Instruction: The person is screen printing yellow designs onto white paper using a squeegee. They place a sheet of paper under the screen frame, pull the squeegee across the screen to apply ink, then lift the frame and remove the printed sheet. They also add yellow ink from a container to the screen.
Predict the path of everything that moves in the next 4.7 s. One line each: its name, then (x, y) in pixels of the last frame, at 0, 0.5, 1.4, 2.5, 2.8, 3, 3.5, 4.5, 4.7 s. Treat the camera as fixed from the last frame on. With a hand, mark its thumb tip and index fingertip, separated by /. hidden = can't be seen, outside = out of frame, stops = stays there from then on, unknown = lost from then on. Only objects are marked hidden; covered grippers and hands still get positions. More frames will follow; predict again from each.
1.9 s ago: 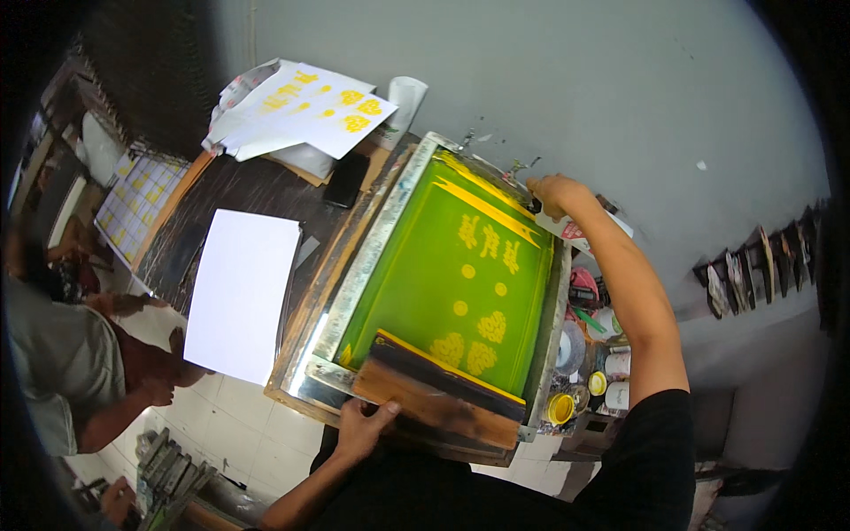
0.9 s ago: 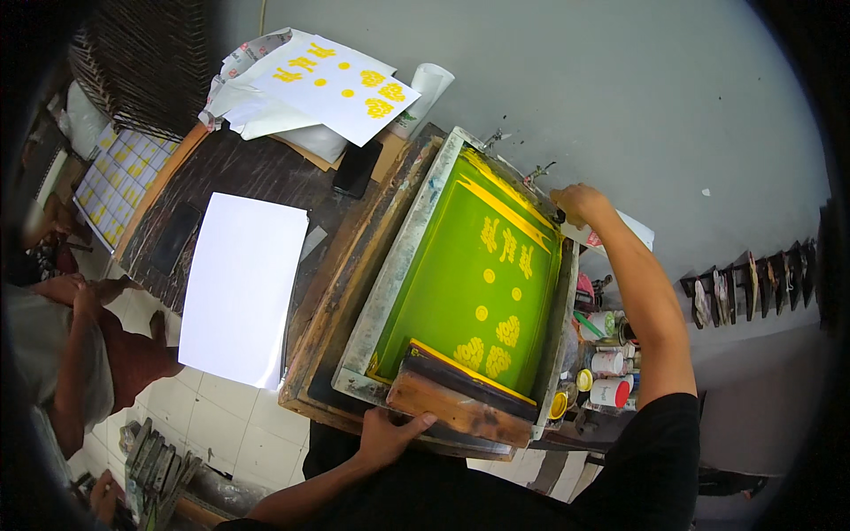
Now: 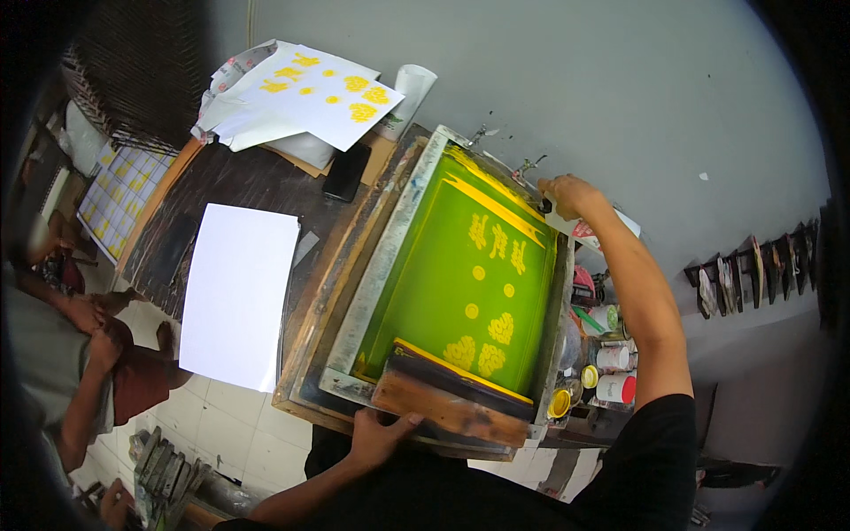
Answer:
metal screen printing frame with green mesh: (457, 281) (468, 286) (457, 285) (476, 287) (459, 281) (453, 286) stops
wooden-handled squeegee: (456, 397) (441, 397) (407, 396) (503, 319) (520, 191) (506, 188) (515, 190) stops
white plastic jug with red label: (606, 228) (616, 256) (601, 350) stops
left hand: (418, 413)/(407, 404) (383, 402)/(381, 423) (347, 399)/(356, 403) (398, 411)/(381, 427) (383, 411)/(370, 426) (372, 413)/(370, 428) (367, 419)/(367, 425) (367, 419)/(368, 415) (367, 419)/(367, 415)
right hand: (568, 213)/(545, 193) (623, 238)/(634, 207) (604, 348)/(623, 348) (542, 350)/(552, 336) (539, 209)/(540, 195) (522, 208)/(524, 193) (518, 198)/(530, 194) (521, 210)/(532, 203) (523, 208)/(534, 202)

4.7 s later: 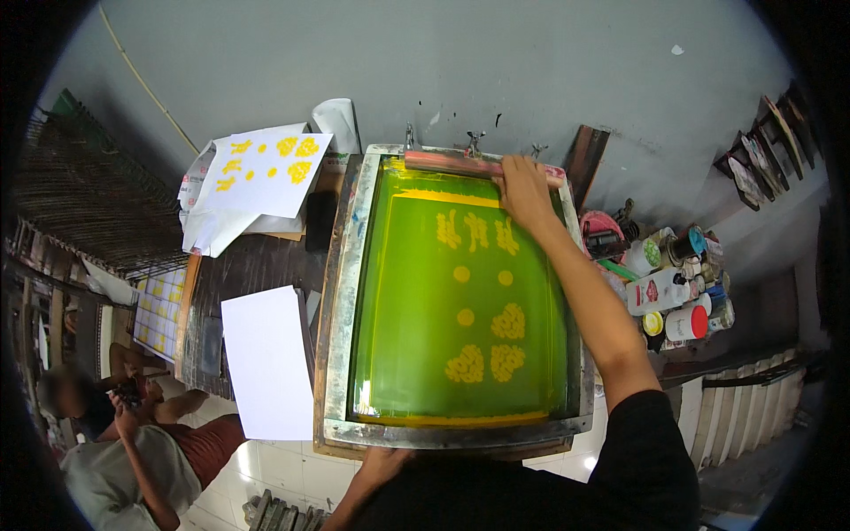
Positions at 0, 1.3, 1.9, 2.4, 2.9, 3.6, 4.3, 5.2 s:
wooden-handled squeegee: (483, 169) (476, 176) (480, 172) (473, 172) (464, 174) (480, 160) stops
open jar of yellow ink: (608, 371) (608, 371) (608, 371) (608, 371) (608, 371) (608, 371) (608, 371) (690, 303)
left hand: (411, 443)/(412, 438) (407, 441)/(409, 443) (406, 441)/(406, 444) (403, 441)/(406, 446) (399, 436)/(399, 439) (410, 441)/(411, 435) (387, 426)/(390, 425) (402, 424)/(402, 428)
right hand: (498, 181)/(505, 170) (490, 193)/(498, 178) (494, 184)/(500, 172) (485, 179)/(490, 166) (479, 179)/(474, 168) (490, 168)/(492, 139) (615, 407)/(648, 389) (673, 318)/(691, 282)

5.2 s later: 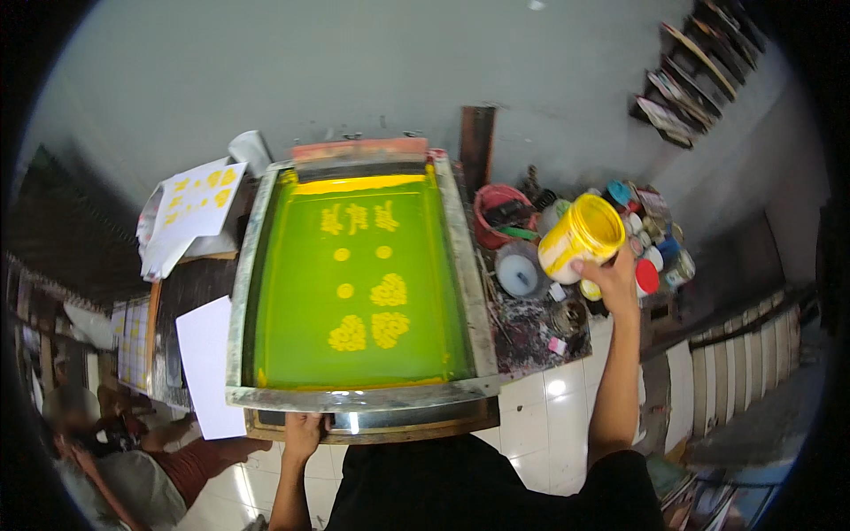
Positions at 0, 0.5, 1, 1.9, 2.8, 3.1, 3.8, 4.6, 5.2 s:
open jar of yellow ink: (582, 239) (446, 137) (441, 136) (432, 127) (352, 129) (316, 133) (372, 137) (397, 129) (422, 136)
left hand: (319, 406)/(326, 413) (341, 407)/(343, 416) (347, 414)/(345, 400) (350, 419)/(346, 402) (351, 414)/(346, 392) (352, 417)/(343, 391) (350, 415)/(344, 392) stops
right hand: (574, 264)/(593, 223) (474, 161)/(472, 115) (475, 160)/(468, 115) (469, 149)/(462, 107) (393, 140)/(385, 105) (357, 142)/(347, 107) (411, 154)/(413, 117) (430, 134)/(436, 107) (472, 150)/(474, 119)

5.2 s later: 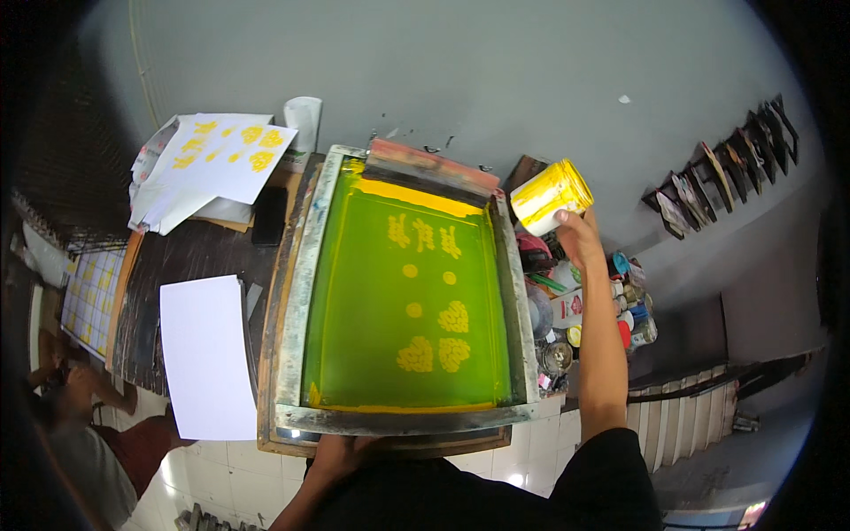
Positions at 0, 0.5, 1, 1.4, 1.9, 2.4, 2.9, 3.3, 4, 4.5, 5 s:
metal screen printing frame with green mesh: (408, 292) (401, 298) (384, 294) (392, 295) (403, 295) stops
wooden-handled squeegee: (430, 171) (430, 171) (430, 171) (430, 171) (436, 185) (427, 190) (429, 181) (433, 183) (429, 185) stops
open jar of yellow ink: (551, 198) (593, 338) (535, 372) stops
left hand: (377, 434)/(368, 412) (351, 423)/(348, 436) (325, 422)/(327, 439) (340, 429)/(343, 441) (360, 439)/(360, 425) (360, 440)/(356, 417) (355, 441)/(355, 428) (353, 440)/(353, 430) (355, 439)/(353, 423) stops
right hand: (559, 213)/(557, 183) (576, 360)/(592, 329) (520, 384)/(543, 371) (578, 257)/(593, 233) (439, 198)/(443, 180) (432, 198)/(434, 182) (429, 191)/(435, 177) (435, 190)/(440, 177) (430, 200)/(435, 182) (430, 191)/(433, 176) (429, 190)/(432, 175)

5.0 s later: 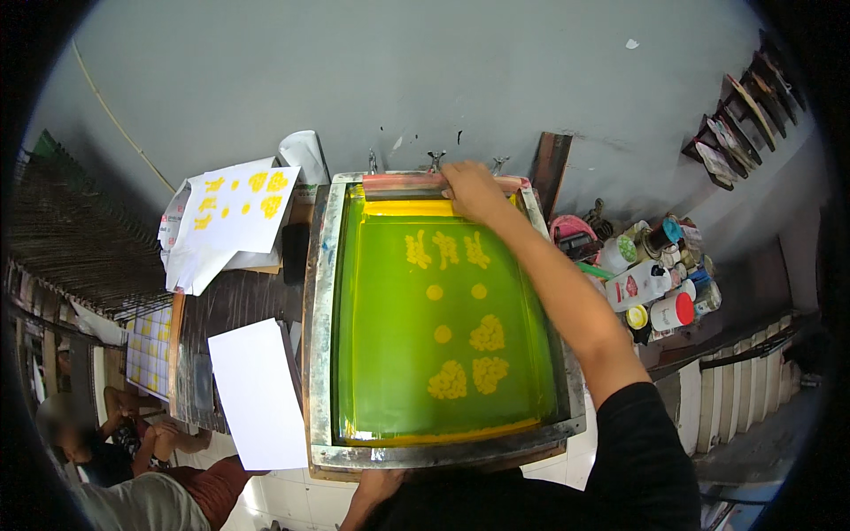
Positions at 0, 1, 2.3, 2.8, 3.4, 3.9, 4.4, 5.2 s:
metal screen printing frame with green mesh: (440, 316) (439, 315) (436, 315) (430, 316) (433, 317) (433, 314) (433, 312) (508, 260)
wooden-handled squeegee: (441, 186) (441, 190) (442, 193) (444, 191) (441, 188) (445, 190) (452, 329) (525, 217)
left hand: (409, 461)/(406, 441) (410, 462)/(406, 442) (405, 462)/(405, 455) (398, 464)/(398, 458) (403, 467)/(400, 457) (402, 455)/(404, 463) (408, 441)/(406, 461) (394, 329)/(357, 304)
right hand: (448, 196)/(447, 179) (445, 203)/(446, 185) (448, 204)/(451, 186) (449, 205)/(449, 184) (449, 195)/(448, 180) (449, 195)/(455, 179) (464, 334)/(469, 316) (631, 185)/(638, 142)

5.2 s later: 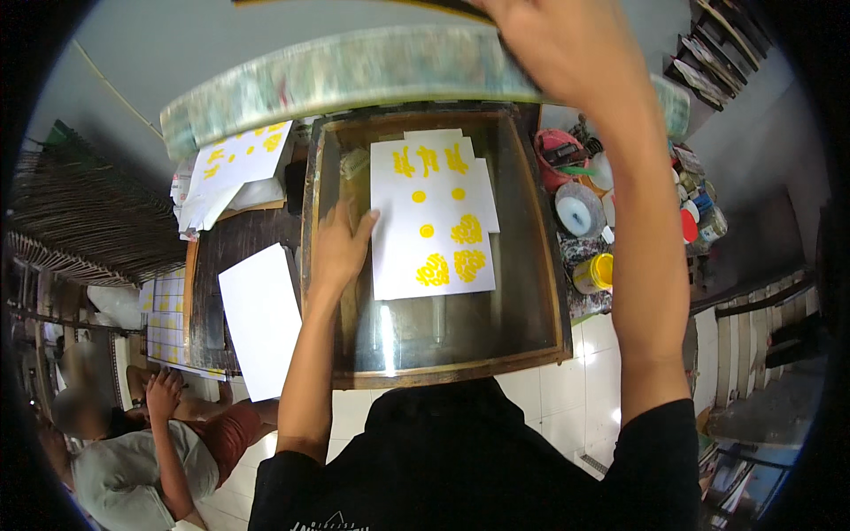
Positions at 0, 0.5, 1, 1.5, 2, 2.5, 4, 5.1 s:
metal screen printing frame with green mesh: (425, 64) (423, 49) (422, 40) (416, 41) (417, 29) (422, 25) (429, 215) (425, 222)
wooden-handled squeegee: (398, 4) hidden hidden hidden hidden hidden (438, 278) (424, 106)
white paper sheet with yellow print: (432, 218) (299, 310) (212, 339) stops
blank white paper sheet: (259, 320) (259, 320) (269, 324) (320, 296) (389, 255) (430, 224) hidden hidden
left hand: (382, 217)/(349, 204) (255, 336)/(256, 339) (314, 393)/(299, 353) (383, 371)/(385, 345) (436, 226)/(418, 190) (479, 187)/(460, 154) (407, 363)/(427, 354) (406, 376)/(425, 367)

